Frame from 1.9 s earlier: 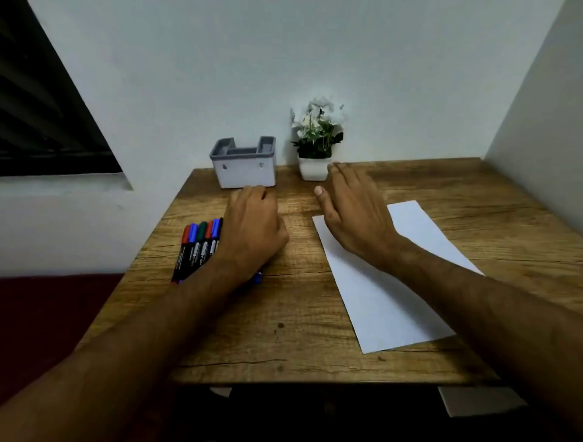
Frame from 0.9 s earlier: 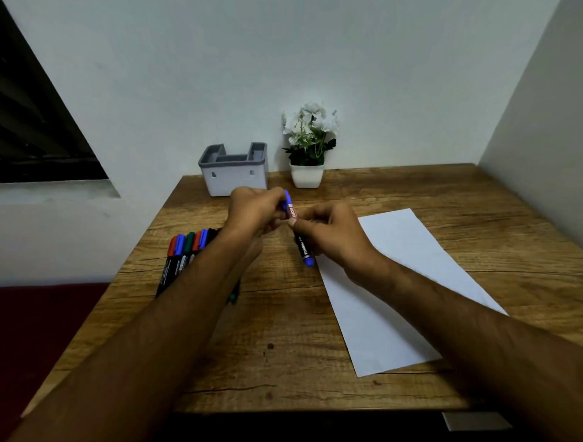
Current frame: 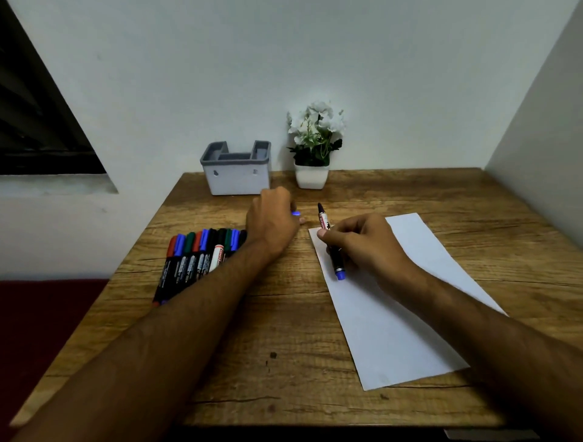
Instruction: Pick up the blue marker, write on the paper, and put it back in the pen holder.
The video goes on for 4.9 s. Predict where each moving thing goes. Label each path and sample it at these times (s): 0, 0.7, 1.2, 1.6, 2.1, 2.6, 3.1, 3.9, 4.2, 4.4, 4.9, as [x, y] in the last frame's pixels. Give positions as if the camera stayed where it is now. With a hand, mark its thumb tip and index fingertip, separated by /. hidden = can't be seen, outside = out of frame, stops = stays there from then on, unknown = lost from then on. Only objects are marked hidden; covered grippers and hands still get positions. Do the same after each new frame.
thick blue marker: [332, 243] [366, 256] [378, 247] [365, 195] [358, 231] [352, 235] [354, 235] [360, 228] [360, 228] [361, 228] [364, 220]
white sheet of paper: [401, 294] [423, 288] stops
left hand: [307, 217]/[293, 209] [334, 271]/[327, 233] [332, 261]/[319, 225] [332, 261]/[318, 225] [330, 262]/[308, 225] [326, 262]/[302, 225] stops
right hand: [319, 229]/[323, 245] [356, 252]/[353, 250] [381, 236]/[359, 221] [352, 217]/[345, 213] [337, 239]/[331, 236] [330, 246]/[324, 241] [335, 246]/[329, 246] [342, 239]/[338, 243] [341, 238]/[339, 242] [343, 240]/[339, 243] [345, 227]/[339, 237]

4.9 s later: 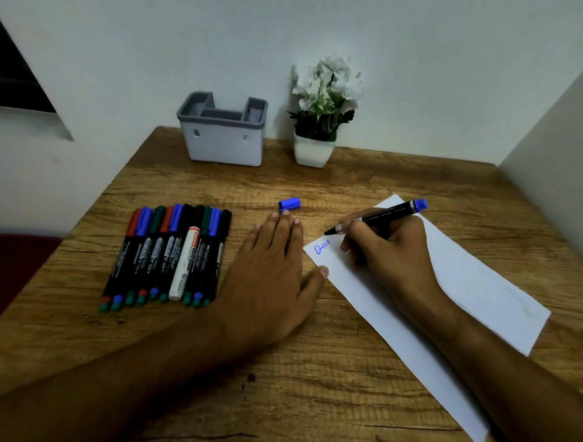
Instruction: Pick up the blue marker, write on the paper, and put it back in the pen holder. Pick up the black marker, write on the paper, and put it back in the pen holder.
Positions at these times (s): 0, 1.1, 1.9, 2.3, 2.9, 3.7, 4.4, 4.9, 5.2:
thick blue marker: [376, 218] [372, 212] [338, 178] [277, 137] [257, 76] [260, 100] stops
thick blue marker cap: [290, 204] [316, 201] [293, 163] [259, 103] [258, 40] [262, 81] stops
slim black marker: [220, 255] [220, 255] [220, 255] [220, 255] [220, 255] [220, 255] [220, 255] [280, 218] [313, 216]
black marker cap: [225, 223] [225, 223] [225, 223] [225, 223] [225, 223] [225, 223] [252, 195] [273, 172] [288, 183]
left hand: [325, 264]/[300, 215] [315, 199]/[315, 198] [299, 171]/[294, 157] [276, 122]/[257, 103] [258, 76]/[248, 59] [247, 149]/[243, 141] [249, 199]/[257, 191] [269, 161]/[274, 154] [282, 169]/[292, 166]
right hand: [351, 223]/[342, 234] [351, 205]/[349, 200] [323, 169]/[327, 174] [283, 164]/[283, 136] [278, 111]/[273, 87] [292, 173]/[284, 158] [291, 201]/[283, 189] [274, 196]/[270, 199] [307, 190]/[290, 199]

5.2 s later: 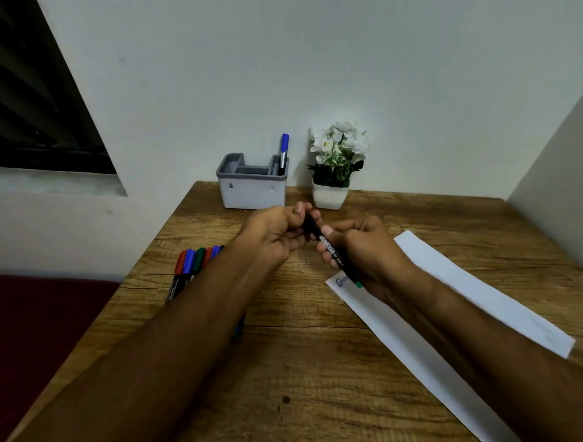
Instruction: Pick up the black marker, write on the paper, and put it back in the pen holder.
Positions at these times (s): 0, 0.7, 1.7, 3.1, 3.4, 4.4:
slim black marker: [333, 252] [377, 256] [424, 269] [406, 259] [409, 257] [415, 238]
black marker cap: [311, 225] [321, 235] [312, 241] stops
left hand: [305, 213]/[313, 210] [332, 242]/[323, 231] [357, 296]/[356, 253] [356, 297]/[353, 254] [356, 296]/[353, 254] [359, 282]/[354, 247]
right hand: [326, 230]/[312, 238] [372, 238]/[360, 225] [386, 273]/[382, 270] [371, 272]/[369, 273] [376, 269]/[372, 270] [383, 246]/[376, 248]

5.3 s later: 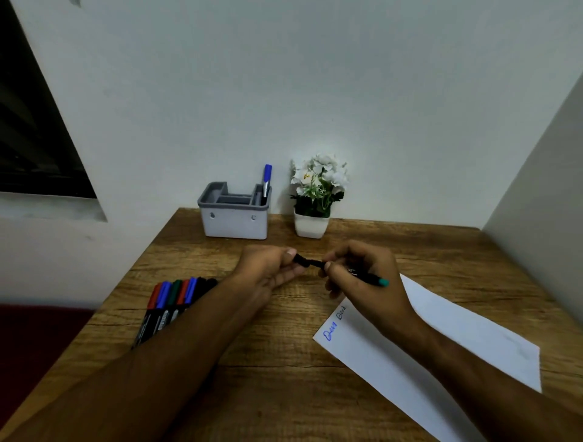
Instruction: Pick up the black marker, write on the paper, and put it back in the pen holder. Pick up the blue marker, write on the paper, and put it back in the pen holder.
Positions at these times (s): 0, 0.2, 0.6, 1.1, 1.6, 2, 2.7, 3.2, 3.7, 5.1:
slim black marker: [349, 272] [348, 272] [338, 262] [265, 201] [257, 172] [268, 187] stops
black marker cap: [301, 261] [300, 258] [305, 256] [245, 174] [257, 147] [272, 174] stops
slim blue marker: [219, 326] [219, 326] [219, 326] [219, 326] [219, 326] [219, 326] [219, 326] [246, 304] [317, 273] [406, 300]
slim blue marker cap: [228, 296] [228, 296] [228, 296] [228, 296] [228, 296] [228, 296] [246, 284] [260, 274] [297, 238] [310, 274]
left hand: [295, 256]/[297, 254] [292, 256]/[296, 253] [296, 259]/[298, 253] [252, 187]/[241, 170] [258, 160]/[255, 141] [252, 172]/[251, 159] [246, 286]/[242, 276] [272, 260]/[274, 247] [292, 231]/[303, 230] [336, 331]/[341, 290]
right hand: [329, 264]/[325, 261] [330, 265]/[325, 262] [316, 250]/[326, 263] [274, 238]/[280, 205] [278, 234]/[273, 218] [289, 237]/[282, 223] [283, 267]/[277, 255] [282, 266]/[282, 266] [311, 259]/[305, 282] [373, 304]/[376, 302]

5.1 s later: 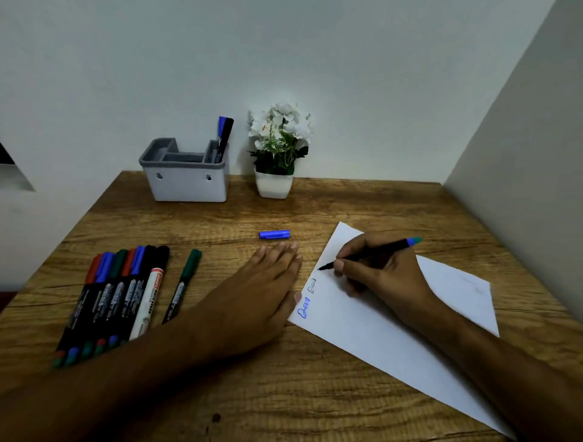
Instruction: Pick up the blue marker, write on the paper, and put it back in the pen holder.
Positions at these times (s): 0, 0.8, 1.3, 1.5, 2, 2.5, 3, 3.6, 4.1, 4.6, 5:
slim blue marker: [371, 253] [359, 254] [363, 250] [363, 249] [365, 244] [363, 244] [359, 229] [347, 210] [339, 225] [322, 223] [314, 207]
slim blue marker cap: [274, 235] [274, 235] [274, 235] [274, 235] [274, 235] [274, 235] [274, 235] [286, 232] [275, 211] [284, 215] [275, 205]
left hand: [301, 290]/[306, 249] [299, 289]/[303, 248] [299, 289]/[303, 248] [299, 289]/[303, 248] [300, 290]/[302, 248] [299, 289]/[303, 248] [303, 285]/[308, 246] [284, 232]/[283, 235] [270, 207]/[273, 207] [281, 214]/[285, 213] [275, 214]/[282, 205]
right hand: [339, 260]/[341, 258] [327, 271]/[322, 267] [331, 268]/[325, 267] [332, 265]/[326, 265] [334, 261]/[328, 260] [333, 260]/[327, 260] [332, 244]/[324, 246] [318, 219]/[313, 218] [311, 215]/[298, 208] [295, 212]/[302, 217] [285, 199]/[291, 203]

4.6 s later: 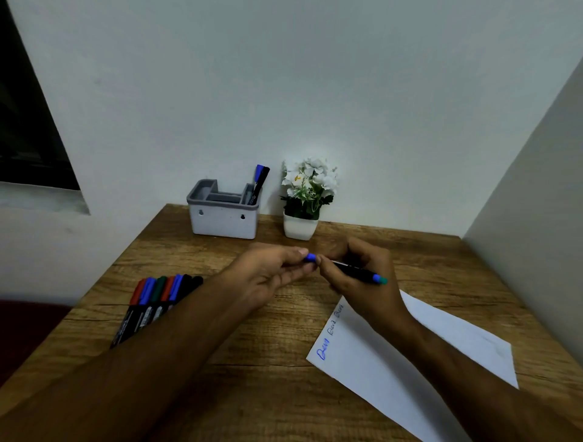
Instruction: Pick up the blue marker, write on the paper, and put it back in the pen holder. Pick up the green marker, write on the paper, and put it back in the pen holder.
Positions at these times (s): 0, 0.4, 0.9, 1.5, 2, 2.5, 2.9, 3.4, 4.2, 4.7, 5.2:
slim blue marker: [344, 269] [338, 253] [282, 237] [259, 165] [249, 189] stops
slim blue marker cap: [310, 258] [301, 247] [267, 217] [264, 144] [248, 176] [248, 181] stops
slim green marker: [210, 320] [210, 320] [210, 320] [210, 320] [210, 320] [210, 320] [214, 324] [321, 312] [372, 312] [409, 278] [390, 298]
green marker cap: [222, 295] [222, 295] [222, 295] [222, 295] [222, 295] [222, 295] [259, 286] [308, 275] [319, 275] [314, 276] [314, 276]
left hand: [306, 256]/[310, 256] [302, 257]/[308, 248] [262, 216]/[263, 202] [254, 175]/[251, 167] [246, 183]/[244, 174] [249, 275]/[240, 256] [245, 278]/[254, 269] [304, 259]/[316, 261] [332, 278]/[324, 262] [329, 332]/[342, 296] [325, 335]/[342, 300]
right hand: [321, 257]/[326, 262] [312, 244]/[317, 248] [286, 253]/[286, 227] [260, 175]/[257, 168] [255, 183]/[257, 189] [279, 254]/[274, 246] [294, 283]/[290, 278] [314, 283]/[305, 308] [358, 290]/[352, 307] [383, 278]/[376, 272] [364, 301]/[352, 294]

